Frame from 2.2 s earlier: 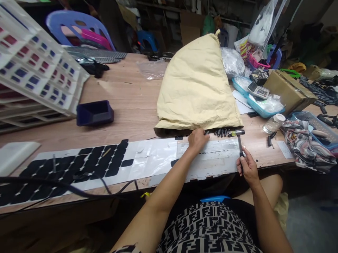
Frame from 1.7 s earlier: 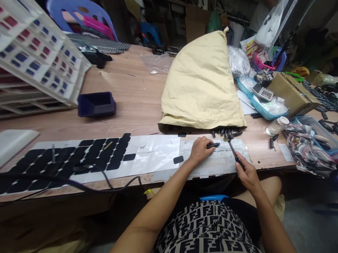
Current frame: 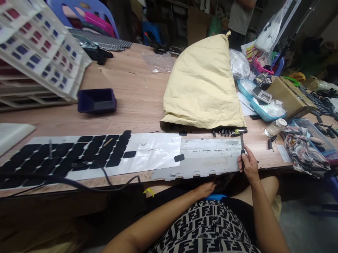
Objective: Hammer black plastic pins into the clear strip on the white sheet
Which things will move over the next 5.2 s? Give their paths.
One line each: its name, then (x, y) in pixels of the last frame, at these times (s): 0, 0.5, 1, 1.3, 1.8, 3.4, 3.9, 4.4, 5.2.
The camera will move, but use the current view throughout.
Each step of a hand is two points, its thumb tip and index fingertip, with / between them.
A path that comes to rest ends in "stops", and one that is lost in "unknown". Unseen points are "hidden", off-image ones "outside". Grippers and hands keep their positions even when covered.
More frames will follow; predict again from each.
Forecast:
small mallet with black grip and yellow tip: (242, 144) (242, 145) (242, 144) (242, 145) (233, 149) (242, 146) (243, 145) (243, 146) (235, 145)
black plastic pin piece: (214, 134) (214, 134) (211, 131) (209, 137) (216, 143) hidden hidden hidden hidden
left hand: (220, 184)/(221, 182) (218, 192)/(218, 190) (215, 131)/(211, 134) (209, 140)/(208, 140) (216, 145)/(215, 143) unknown
right hand: (242, 153)/(243, 144) (242, 154)/(243, 145) (242, 154)/(242, 145) (242, 154)/(242, 145) (236, 160)/(234, 149) (243, 154)/(243, 145) (243, 154)/(243, 145) (243, 154)/(243, 145) (238, 157)/(237, 147)

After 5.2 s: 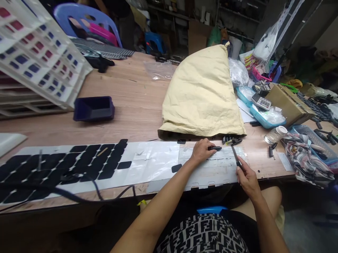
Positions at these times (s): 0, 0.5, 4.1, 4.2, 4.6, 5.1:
small mallet with black grip and yellow tip: (235, 154) (229, 154) (248, 151) stops
right hand: (238, 167)/(237, 156) (232, 167)/(230, 155) (248, 159)/(248, 151) stops

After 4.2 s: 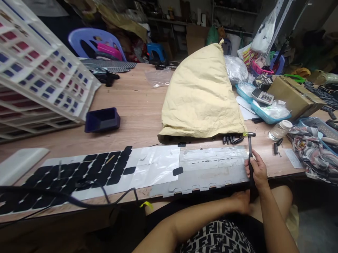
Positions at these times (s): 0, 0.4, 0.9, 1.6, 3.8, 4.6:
small mallet with black grip and yellow tip: (250, 150) (250, 150) (251, 151) hidden (241, 154) (243, 153)
black plastic pin piece: hidden hidden (210, 140) (214, 153) hidden hidden
left hand: (258, 217)/(253, 194) (209, 144)/(207, 150) (210, 144)/(209, 144) (215, 155)/(214, 152) (225, 203)/(225, 202) (218, 149)/(217, 149)

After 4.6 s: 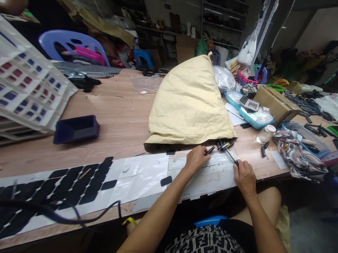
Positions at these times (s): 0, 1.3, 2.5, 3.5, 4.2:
small mallet with black grip and yellow tip: (232, 157) (229, 155) (241, 151) (241, 152) (223, 159)
black plastic pin piece: hidden hidden hidden (185, 155) (206, 154)
right hand: (236, 165)/(237, 161) (233, 165)/(231, 162) (239, 161)/(239, 160) (239, 161)/(238, 160) (229, 171)/(227, 162)

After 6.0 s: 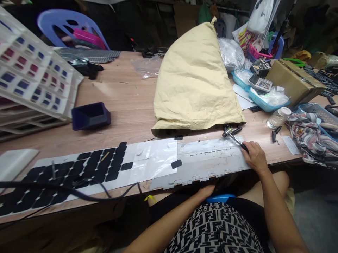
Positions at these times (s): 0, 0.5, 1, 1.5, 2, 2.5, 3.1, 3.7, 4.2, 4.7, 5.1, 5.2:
small mallet with black grip and yellow tip: (237, 141) (240, 138) (233, 147) (233, 146) (235, 146) (229, 149) (243, 141) (246, 139) (247, 140) (253, 140) stops
black plastic pin piece: hidden hidden hidden (208, 125) (214, 141) (213, 141) (215, 141) (230, 196) hidden hidden hidden hidden
black plastic pin piece: hidden hidden (237, 131) (237, 131) (237, 131) (237, 131) (237, 131) (237, 131) (237, 131) (237, 131) (235, 136) (224, 139)
right hand: (243, 148)/(242, 143) (245, 147)/(244, 142) (241, 153)/(239, 149) (241, 153)/(239, 148) (241, 154)/(237, 148) (235, 158)/(231, 152) (245, 147)/(242, 145) (247, 147)/(243, 146) (248, 147)/(244, 145) (254, 147)/(249, 145) stops

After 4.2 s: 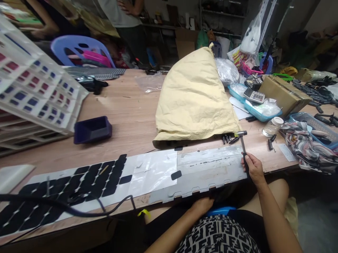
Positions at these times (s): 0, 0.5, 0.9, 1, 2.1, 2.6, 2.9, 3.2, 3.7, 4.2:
small mallet with black grip and yellow tip: (244, 148) (250, 148) (249, 148) (249, 148) (222, 158) (246, 146) stops
black plastic pin piece: (234, 141) (234, 140) (233, 145) (222, 148) (210, 150) (213, 150) (231, 205) hidden hidden hidden
left hand: (218, 196)/(218, 192) (234, 144)/(233, 141) (231, 147)/(231, 146) (221, 151)/(221, 149) (214, 152)/(213, 150) (214, 151)/(212, 150) (227, 203)/(229, 200) unknown
right hand: (245, 155)/(241, 154) (251, 155)/(246, 153) (251, 155)/(246, 153) (249, 155)/(245, 153) (228, 168)/(225, 162) (247, 153)/(245, 151) stops

